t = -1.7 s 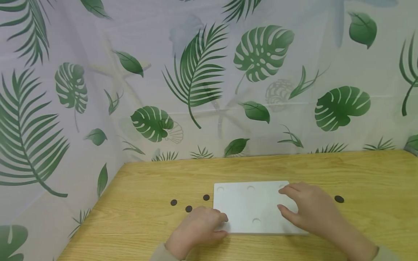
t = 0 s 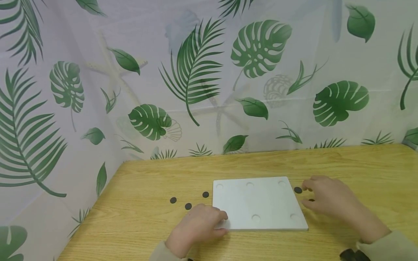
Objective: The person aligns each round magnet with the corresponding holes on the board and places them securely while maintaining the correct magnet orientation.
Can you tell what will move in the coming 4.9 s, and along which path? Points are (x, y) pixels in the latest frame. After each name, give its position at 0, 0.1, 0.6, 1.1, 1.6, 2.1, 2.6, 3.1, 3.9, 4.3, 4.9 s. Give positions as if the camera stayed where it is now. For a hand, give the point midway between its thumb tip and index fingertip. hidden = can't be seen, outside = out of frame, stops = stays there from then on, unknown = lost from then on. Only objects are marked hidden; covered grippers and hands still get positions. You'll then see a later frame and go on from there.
round black magnet: (312, 200) (312, 200) (312, 200) (312, 200) (313, 203) (315, 211) (315, 212) (316, 213) (310, 208) (303, 206) (299, 208)
right hand: (300, 193) (301, 194) (303, 196) (306, 198) (311, 203) (312, 205) (313, 205) (313, 206) (309, 203) (302, 201) (300, 203)

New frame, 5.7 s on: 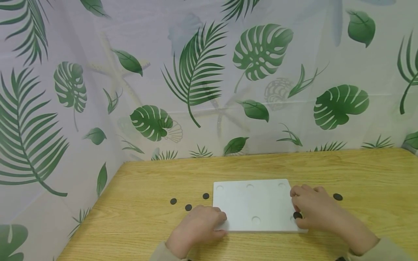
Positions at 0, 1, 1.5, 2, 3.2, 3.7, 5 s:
right hand: (298, 211) (296, 213) (296, 213) (295, 213) (297, 209) (298, 207) (306, 198)

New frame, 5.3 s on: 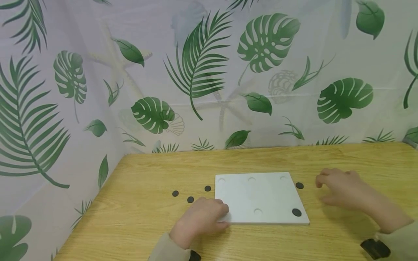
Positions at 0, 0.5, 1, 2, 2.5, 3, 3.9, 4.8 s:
round black magnet: (339, 189) (339, 189) (339, 189) (338, 191) (337, 190) (327, 190) (299, 185) (285, 178)
right hand: (315, 190) (323, 187) (332, 186) (335, 187) (335, 186) (325, 186) (301, 182) (286, 176)

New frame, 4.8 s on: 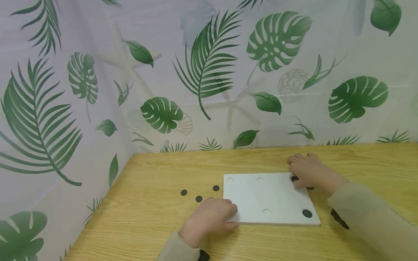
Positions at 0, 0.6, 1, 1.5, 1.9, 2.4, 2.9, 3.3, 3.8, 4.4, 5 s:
right hand: (296, 177) (294, 176) (294, 176) (294, 177) (294, 176) (295, 176) (297, 177) (303, 178) (307, 182) (310, 182) (312, 182)

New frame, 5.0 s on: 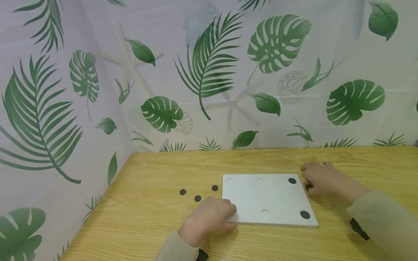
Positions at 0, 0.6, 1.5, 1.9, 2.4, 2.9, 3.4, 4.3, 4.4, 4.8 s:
round black magnet: (309, 187) (302, 190) (284, 199) (277, 203) (268, 209) (266, 212) stops
right hand: (310, 183) (302, 188) (286, 196) (280, 201) (272, 205) (270, 207) (269, 208) (269, 203) (268, 201) (275, 198)

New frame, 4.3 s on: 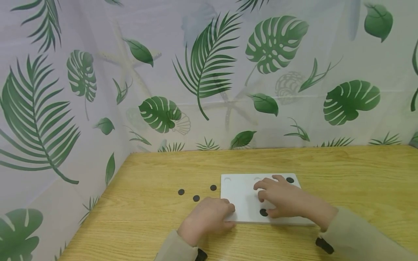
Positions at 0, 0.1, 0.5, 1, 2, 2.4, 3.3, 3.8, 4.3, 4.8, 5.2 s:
left hand: (236, 213) (236, 213) (237, 213) (237, 213) (237, 213) (236, 213) (226, 195) (216, 189) (209, 188) (207, 191) (206, 195)
right hand: (267, 203) (266, 201) (273, 197) (286, 199) (294, 210) stops

